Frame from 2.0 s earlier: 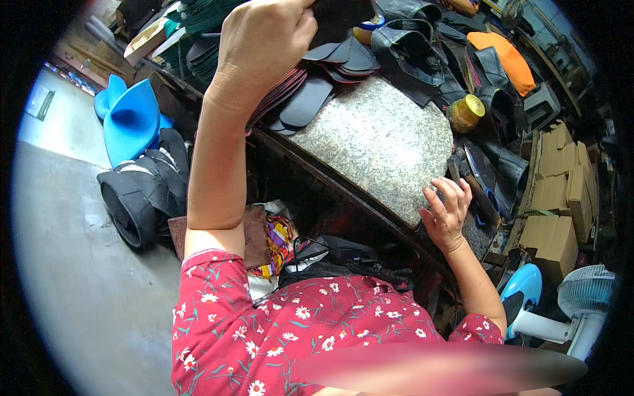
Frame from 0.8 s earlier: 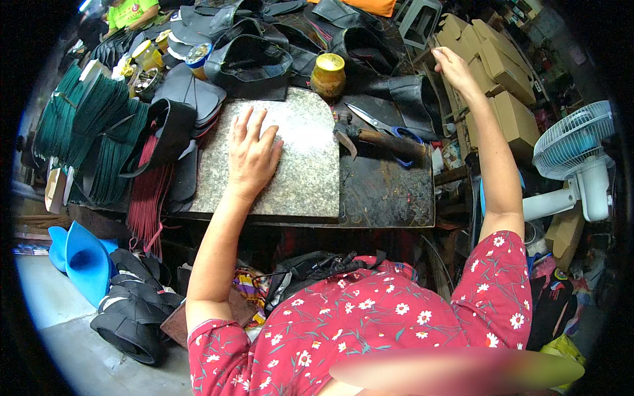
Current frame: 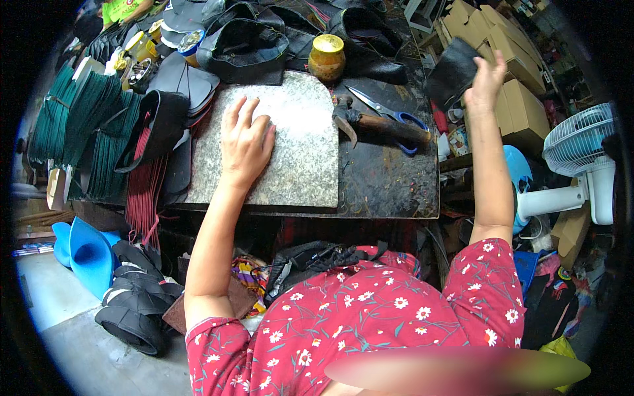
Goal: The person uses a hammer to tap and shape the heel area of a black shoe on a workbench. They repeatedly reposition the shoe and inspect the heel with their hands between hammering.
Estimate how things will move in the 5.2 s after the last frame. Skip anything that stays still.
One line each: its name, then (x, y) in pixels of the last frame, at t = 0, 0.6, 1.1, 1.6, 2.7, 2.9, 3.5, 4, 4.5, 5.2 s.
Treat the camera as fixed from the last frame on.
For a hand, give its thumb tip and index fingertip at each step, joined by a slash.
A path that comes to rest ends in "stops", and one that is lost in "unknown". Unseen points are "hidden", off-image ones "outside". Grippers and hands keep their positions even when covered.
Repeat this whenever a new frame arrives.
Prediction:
black leather shoe upper: (452, 73) (295, 144) (261, 133) (249, 131) (259, 130) (262, 130) (262, 127) (260, 134) (252, 141) (252, 145)
cobbler's hammer: (371, 125) hidden hidden hidden (339, 86) (329, 97) (329, 86) (322, 99) (315, 115) (301, 138)
left hand: (270, 130)/(266, 120) (292, 192)/(296, 159) (230, 176)/(226, 167) (282, 139)/(284, 128) (294, 139)/(310, 120) (287, 146)/(298, 130) (288, 153)/(292, 134) (284, 159)/(285, 153) (269, 167)/(266, 163) (270, 176)/(271, 172)
right hand: (474, 52)/(495, 47) (322, 176)/(303, 151) (316, 131)/(298, 128) (301, 115)/(281, 100) (362, 109)/(353, 81) (347, 118)/(332, 96) (348, 111)/(338, 87) (343, 123)/(330, 99) (335, 134)/(320, 111) (323, 150)/(305, 127)

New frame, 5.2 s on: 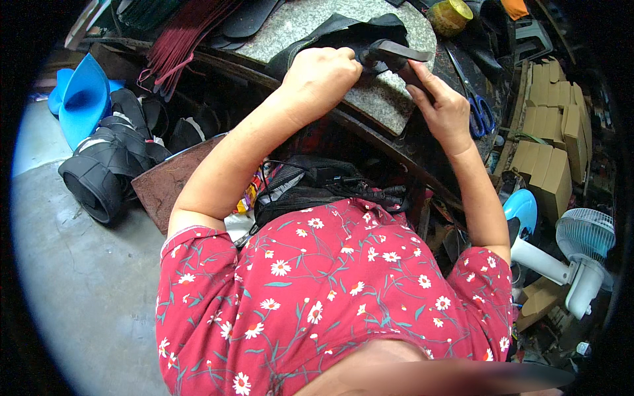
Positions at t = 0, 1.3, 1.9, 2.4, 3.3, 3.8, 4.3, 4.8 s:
black leather shoe upper: (335, 40) (370, 16) (357, 21) (358, 26) (347, 38) (343, 40) (363, 23) (368, 31)
cobbler's hammer: (398, 59) (431, 36) (426, 34) (432, 26) (406, 42) (424, 40) (416, 43) (407, 56)
left hand: (342, 75)/(345, 72) (372, 46)/(373, 46) (357, 59)/(358, 55) (364, 63)/(363, 61) (344, 82)/(346, 79) (346, 82)/(348, 78) (354, 61)/(352, 57) (351, 83)/(349, 78)
right hand: (412, 82)/(412, 52) (439, 58)/(442, 34) (434, 60)/(435, 35) (438, 55)/(446, 31) (415, 69)/(417, 40) (426, 68)/(434, 38) (419, 70)/(423, 43) (417, 78)/(418, 51)

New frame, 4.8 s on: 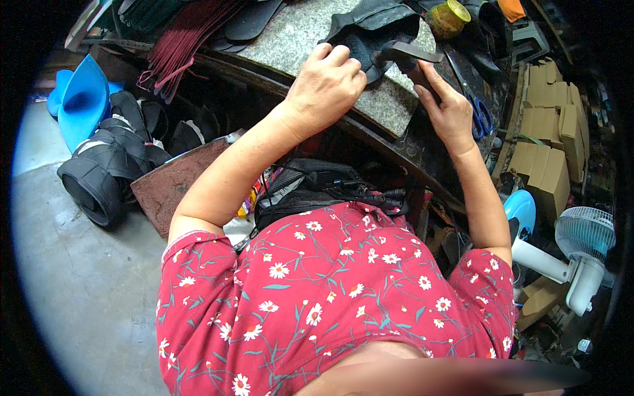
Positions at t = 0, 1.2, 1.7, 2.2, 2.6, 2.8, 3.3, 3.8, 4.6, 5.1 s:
black leather shoe upper: (369, 35) (357, 63) (367, 48) (366, 45) (365, 39) (365, 41) (367, 40) (365, 37) (415, 100) (380, 104)
cobbler's hammer: (407, 59) (432, 51) (396, 85) (397, 71) (398, 63) (427, 37) (420, 36) (435, 29) hidden hidden
left hand: (352, 86)/(350, 82) (380, 52)/(389, 40) (365, 3)/(364, 8) (351, 2)/(350, 14) (350, 3)/(350, 16) (350, 5)/(350, 17) (362, 11)/(357, 9) (328, 89)/(331, 88) (384, 105)/(396, 93) (355, 87)/(351, 73)
right hand: (417, 81)/(418, 55) (426, 86)/(431, 54) (405, 107)/(404, 80) (409, 93)/(407, 68) (412, 88)/(409, 62) (436, 64)/(438, 40) (422, 64)/(425, 39) (441, 58)/(448, 32) (427, 139)/(418, 87) (399, 85)/(396, 82)

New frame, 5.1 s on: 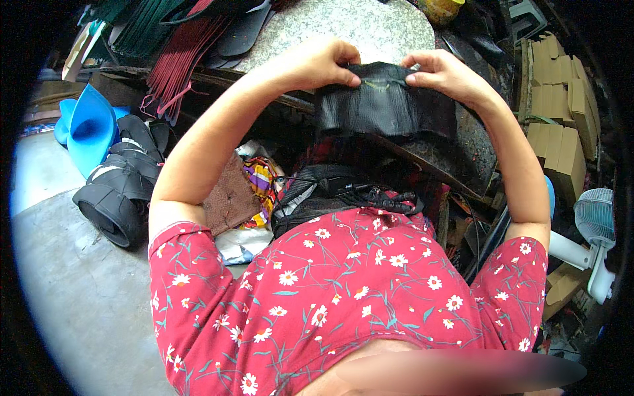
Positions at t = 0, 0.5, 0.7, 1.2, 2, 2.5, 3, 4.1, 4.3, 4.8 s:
black leather shoe upper: (384, 101) (380, 101) (379, 104) (380, 103) (397, 88) (399, 64) (389, 76) (384, 92) (394, 95) (389, 101)
left hand: (357, 87)/(351, 73) (353, 78)/(359, 65) (348, 82)/(363, 75) (348, 81)/(374, 76) (361, 71)/(373, 55) (377, 51)/(375, 33) (387, 49)/(387, 39) (396, 67)/(387, 62) (395, 59)/(383, 72) (404, 75)/(390, 83)
right hand: (401, 80)/(397, 77) (409, 83)/(401, 71) (413, 83)/(403, 75) (411, 84)/(399, 77) (411, 70)/(421, 70) (422, 62)/(431, 56) (419, 69)/(414, 50) (433, 65)/(434, 49) (426, 67)/(428, 51) (438, 74)/(435, 58)

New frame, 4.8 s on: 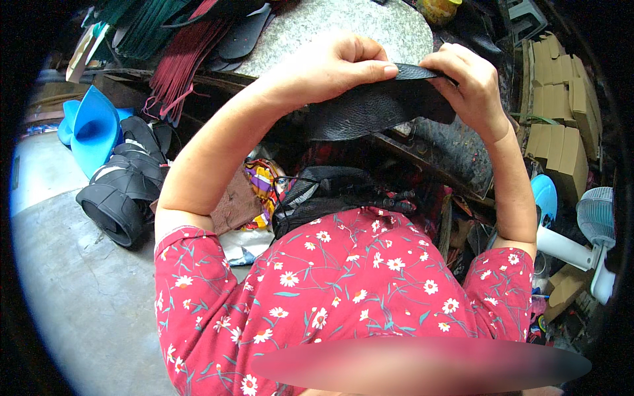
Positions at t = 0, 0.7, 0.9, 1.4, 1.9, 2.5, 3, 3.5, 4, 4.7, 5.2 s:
black leather shoe upper: (381, 103) (385, 94) (392, 97) (416, 91) (415, 103) (411, 107) (407, 96) (400, 67) (366, 34) (383, 78) (368, 79)
left hand: (394, 77)/(383, 85) (385, 67)/(371, 71) (404, 70)/(387, 61) (380, 68)/(385, 40) (366, 89)/(379, 72) (405, 81)/(398, 83) (402, 64)/(397, 67) (371, 45)/(369, 18) (341, 54)/(329, 66) (356, 39)/(350, 26) (339, 52)/(339, 47)
right hand: (432, 75)/(428, 59) (422, 63)/(420, 62) (419, 63)/(412, 55) (430, 67)/(421, 68) (431, 78)/(421, 76) (426, 71)/(415, 79) (424, 64)/(421, 74) (412, 58)/(421, 50) (352, 83)/(352, 49) (380, 37)/(379, 28) (419, 35)/(406, 24)

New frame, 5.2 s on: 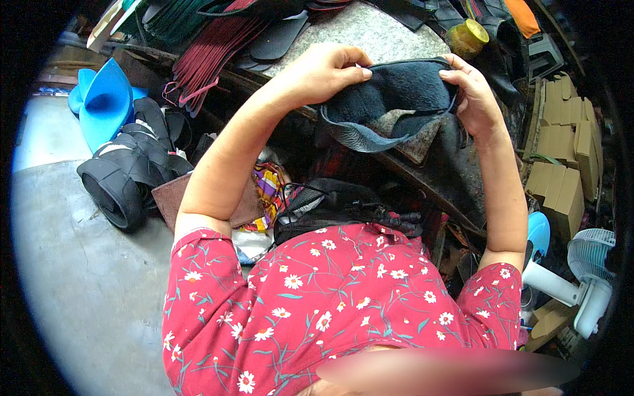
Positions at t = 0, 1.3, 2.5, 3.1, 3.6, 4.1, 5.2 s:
black leather shoe upper: (388, 104) (399, 133) (407, 130) (397, 121) (430, 103) (442, 118) (429, 140)
left hand: (368, 75)/(366, 70) (401, 94)/(396, 89) (405, 95)/(395, 85) (454, 77)/(458, 65) (407, 99)/(404, 85) (422, 112)/(419, 107) (408, 105)/(400, 93)
right hand: (439, 71)/(429, 59) (431, 93)/(426, 90) (429, 83)/(433, 78) (437, 106)/(433, 73) (449, 77)/(441, 79) (435, 101)/(410, 94) (426, 97)/(426, 80)

